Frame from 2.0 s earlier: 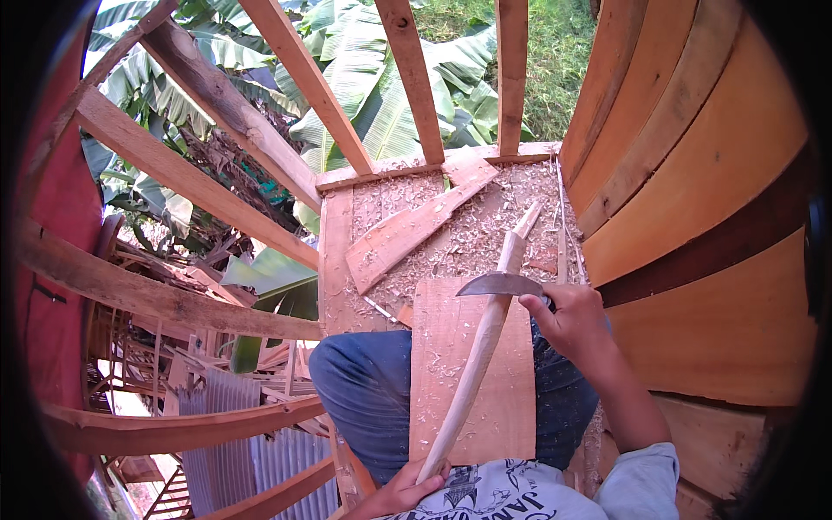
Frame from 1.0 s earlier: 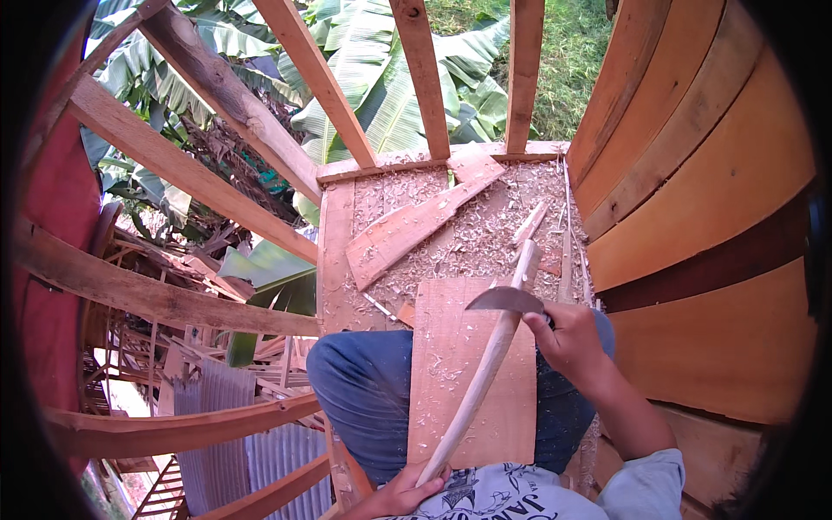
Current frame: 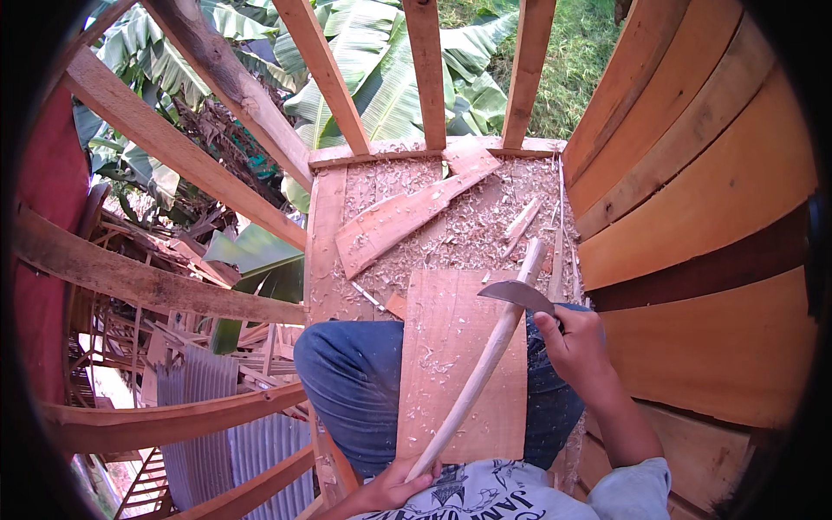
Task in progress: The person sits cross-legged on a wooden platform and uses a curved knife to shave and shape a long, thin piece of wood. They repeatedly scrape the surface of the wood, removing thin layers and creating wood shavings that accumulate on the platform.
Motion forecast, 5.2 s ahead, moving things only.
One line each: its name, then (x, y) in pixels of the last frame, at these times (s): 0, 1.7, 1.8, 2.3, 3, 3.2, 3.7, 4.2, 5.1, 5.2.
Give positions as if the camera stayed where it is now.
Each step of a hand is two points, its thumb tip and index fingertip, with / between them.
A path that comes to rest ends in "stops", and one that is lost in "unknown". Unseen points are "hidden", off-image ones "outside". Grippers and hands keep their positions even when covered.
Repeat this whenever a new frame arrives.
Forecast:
curved knife: (528, 296) (593, 266) (596, 269) (612, 265) (469, 286) (519, 218) (455, 276) (453, 259) (545, 211) (530, 236)
long thin wooden stick: (487, 363) (486, 352) (456, 334) (423, 334) (433, 337) (440, 342) (418, 326) (413, 326) (414, 320) (409, 316)
left hand: (432, 475)/(437, 473) (427, 470)/(433, 468) (409, 459)/(416, 460) (380, 432)/(375, 425) (376, 430)/(378, 427) (375, 432)/(377, 429) (367, 422)/(374, 430) (361, 421)/(375, 429) (363, 420)/(376, 425) (368, 416)/(378, 422)
right hand: (530, 319)/(549, 333) (584, 271)/(584, 300) (588, 278)/(589, 302) (593, 278)/(596, 297) (466, 298)/(504, 302) (512, 238)/(525, 259) (462, 280)/(492, 286) (453, 276)/(481, 287) (535, 228)/(541, 253) (534, 248)/(542, 272)

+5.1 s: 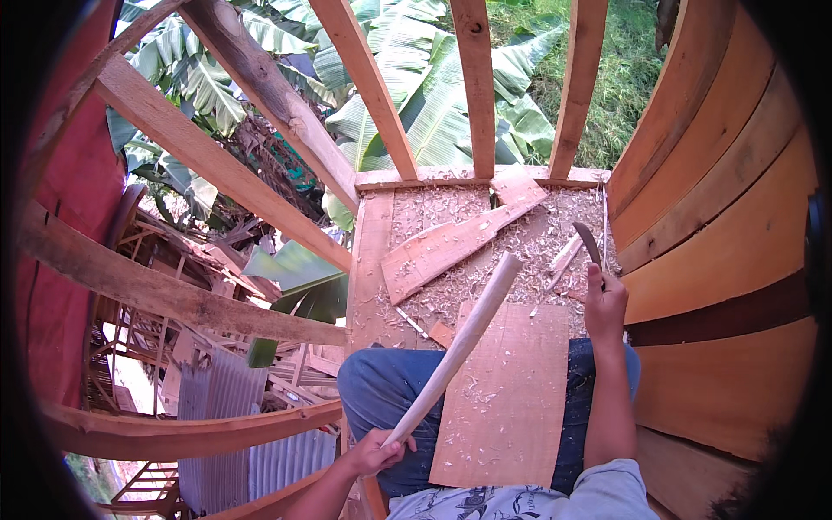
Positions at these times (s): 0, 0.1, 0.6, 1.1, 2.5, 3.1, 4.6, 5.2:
curved knife: (591, 248) (576, 273) (580, 333) (545, 362) (531, 345) (545, 309) (536, 320) (526, 268)
long thin wooden stick: (458, 351) (453, 347) (497, 361) (502, 369) (501, 365) (499, 362) (494, 358) (469, 354)
left hand: (400, 445)/(411, 450) (405, 441)/(413, 447) (434, 451)/(423, 443) (441, 454)/(423, 446) (439, 450)/(422, 446) (439, 447)/(423, 445) (446, 450)/(422, 443) (437, 442)/(417, 442)
right hand: (582, 266)/(585, 290) (581, 286)/(585, 309) (576, 348)/(583, 353) (548, 373)/(581, 378) (542, 350)/(576, 352) (545, 331)/(574, 336) (547, 309)/(568, 315) (527, 293)/(544, 304)

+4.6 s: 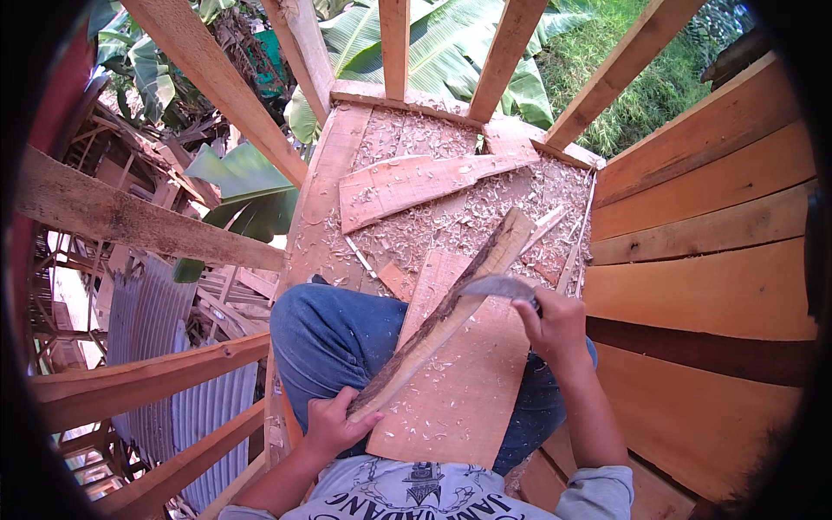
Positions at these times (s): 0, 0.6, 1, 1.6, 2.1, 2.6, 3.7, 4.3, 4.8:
curved knife: (510, 287) (510, 227) (487, 252) (522, 230) (552, 224) (560, 223) (592, 229) (576, 228) (559, 321)
long thin wooden stick: (450, 316) (421, 306) (409, 307) (428, 314) (435, 321) (432, 340) (533, 282) (541, 251) (331, 237)
left hand: (385, 414)/(358, 401) (375, 402)/(352, 398) (368, 399)/(346, 400) (374, 408)/(350, 400) (372, 410)/(357, 400) (399, 383)/(418, 404) (470, 392)/(478, 380) (502, 387)/(499, 387) (514, 368)/(511, 335)
right hand: (527, 279)/(543, 290) (507, 254)/(519, 271) (505, 260)/(517, 272) (527, 249)/(527, 263) (540, 239)/(539, 260) (542, 234)/(541, 252) (554, 246)/(558, 261) (558, 253)/(528, 247) (527, 372)/(508, 351)

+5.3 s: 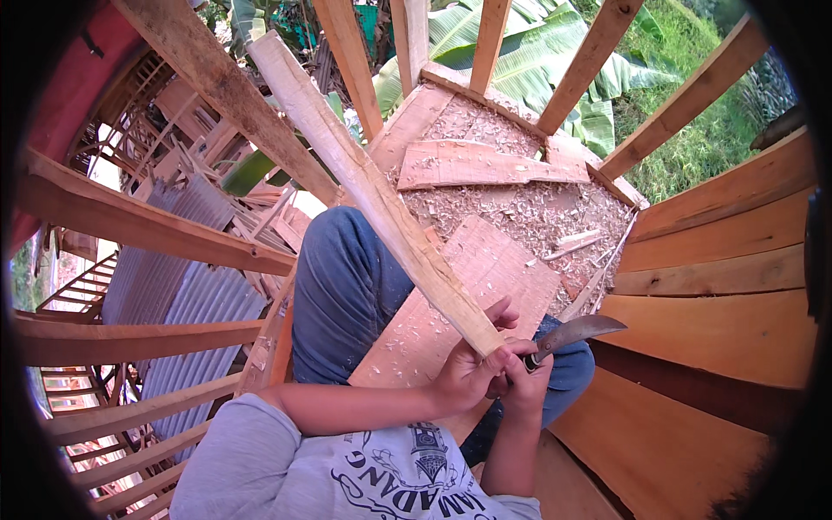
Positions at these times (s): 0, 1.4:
curved knife: (564, 334) (505, 360)
long thin wooden stick: (380, 201) (460, 333)
left hand: (510, 354)/(518, 317) (400, 384)/(400, 381)
right hand: (509, 353)/(504, 350) (497, 373)/(507, 384)

